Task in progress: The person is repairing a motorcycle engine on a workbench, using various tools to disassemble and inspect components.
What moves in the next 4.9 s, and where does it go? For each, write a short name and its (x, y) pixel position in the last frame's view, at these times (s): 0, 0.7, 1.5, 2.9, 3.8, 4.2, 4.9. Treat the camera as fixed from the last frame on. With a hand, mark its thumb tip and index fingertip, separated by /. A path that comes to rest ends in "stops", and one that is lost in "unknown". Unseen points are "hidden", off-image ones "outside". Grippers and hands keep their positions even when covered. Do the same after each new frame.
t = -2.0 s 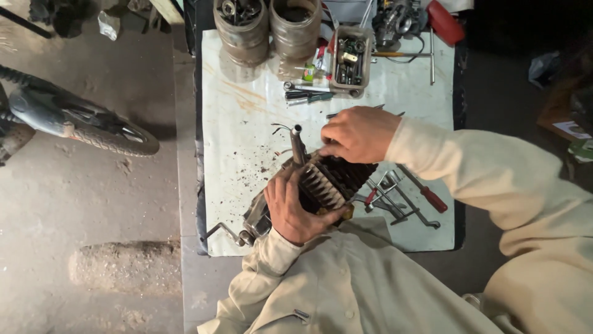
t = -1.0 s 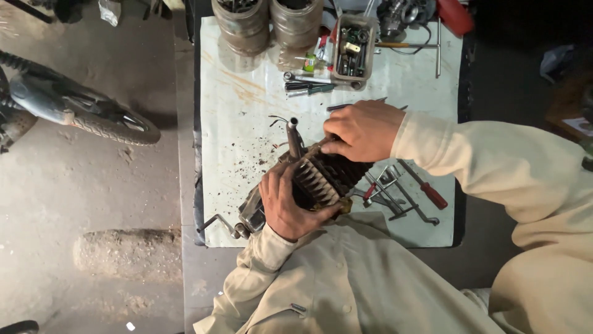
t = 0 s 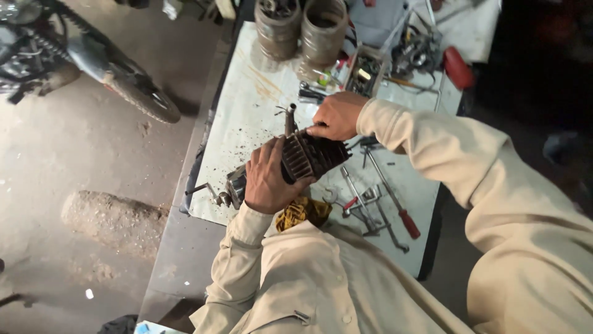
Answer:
finned motorcycle engine: (287, 165) (291, 164) (297, 153) (297, 164) (293, 162) (291, 161) (287, 163)
spark plug socket wrench with flat handle: (370, 197) (370, 197) (370, 197) (336, 120) (326, 124) stops
left hand: (310, 181)/(279, 135) (307, 186)/(280, 137) (309, 176)/(287, 130) (321, 185)/(299, 137) stops
right hand: (311, 133)/(328, 129) (307, 131)/(325, 127) (380, 150)/(385, 157) (357, 124)/(342, 113) (349, 135)/(335, 124) (343, 137)/(334, 126) (334, 147)/(331, 129)

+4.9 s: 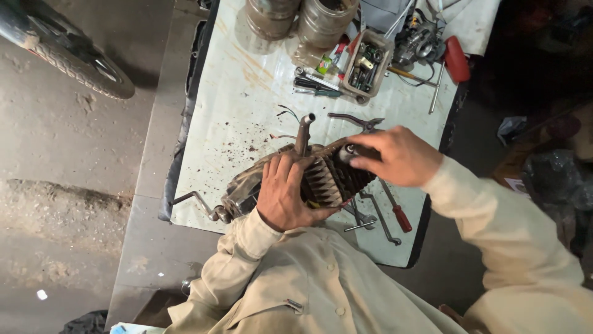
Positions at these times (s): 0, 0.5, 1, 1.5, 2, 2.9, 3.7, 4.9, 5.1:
spark plug socket wrench with flat handle: (350, 151) (350, 165) (353, 133) (370, 148) (358, 147) (359, 150) (407, 103) (370, 182) (370, 182)
yellow rag: (316, 210) (316, 210) (316, 210) (316, 210) (316, 210) (316, 210) (316, 210) (338, 189) (332, 185)
left hand: (336, 207)/(311, 156) (334, 205)/(306, 149) (336, 211)/(313, 158) (337, 212)/(316, 152) (347, 197)/(318, 148) (348, 197)/(315, 147) (338, 199)/(310, 147) (320, 192)/(317, 182) (340, 202)/(328, 180)
right hand: (353, 165)/(347, 141) (360, 216)/(347, 187) (329, 98)/(329, 94) (380, 148)/(396, 135) (361, 152)/(381, 145) (361, 154)/(384, 157) (405, 116)/(418, 123) (342, 204)/(342, 184) (339, 180)/(337, 168)

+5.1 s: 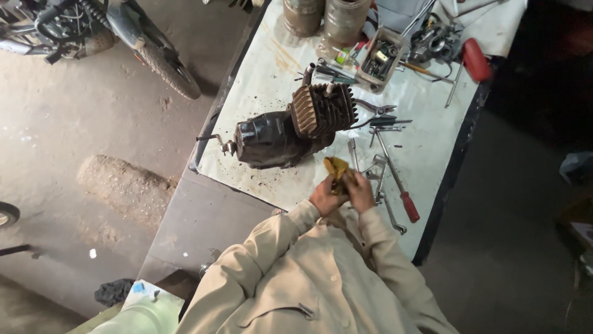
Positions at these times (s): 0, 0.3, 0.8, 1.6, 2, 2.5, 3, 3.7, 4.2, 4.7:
yellow rag: (338, 174) (358, 166) (378, 182) (298, 219) (329, 209) (279, 189) (271, 197) (312, 194) (322, 194) (326, 201)
left hand: (345, 195)/(338, 176) (362, 191)/(353, 155) (364, 231)/(370, 198) (282, 202)/(293, 209) (263, 202)/(280, 209) (252, 228)/(255, 225) (266, 225)/(265, 215) (291, 204)/(291, 189) (303, 203)/(303, 187) (310, 218)/(316, 197)
right hand: (346, 174)/(347, 166) (368, 152)/(353, 148) (397, 170)/(381, 169) (288, 229)/(296, 207) (322, 215)/(343, 207) (261, 191)/(276, 183) (282, 200)/(286, 186) (332, 187)/(343, 176) unknown

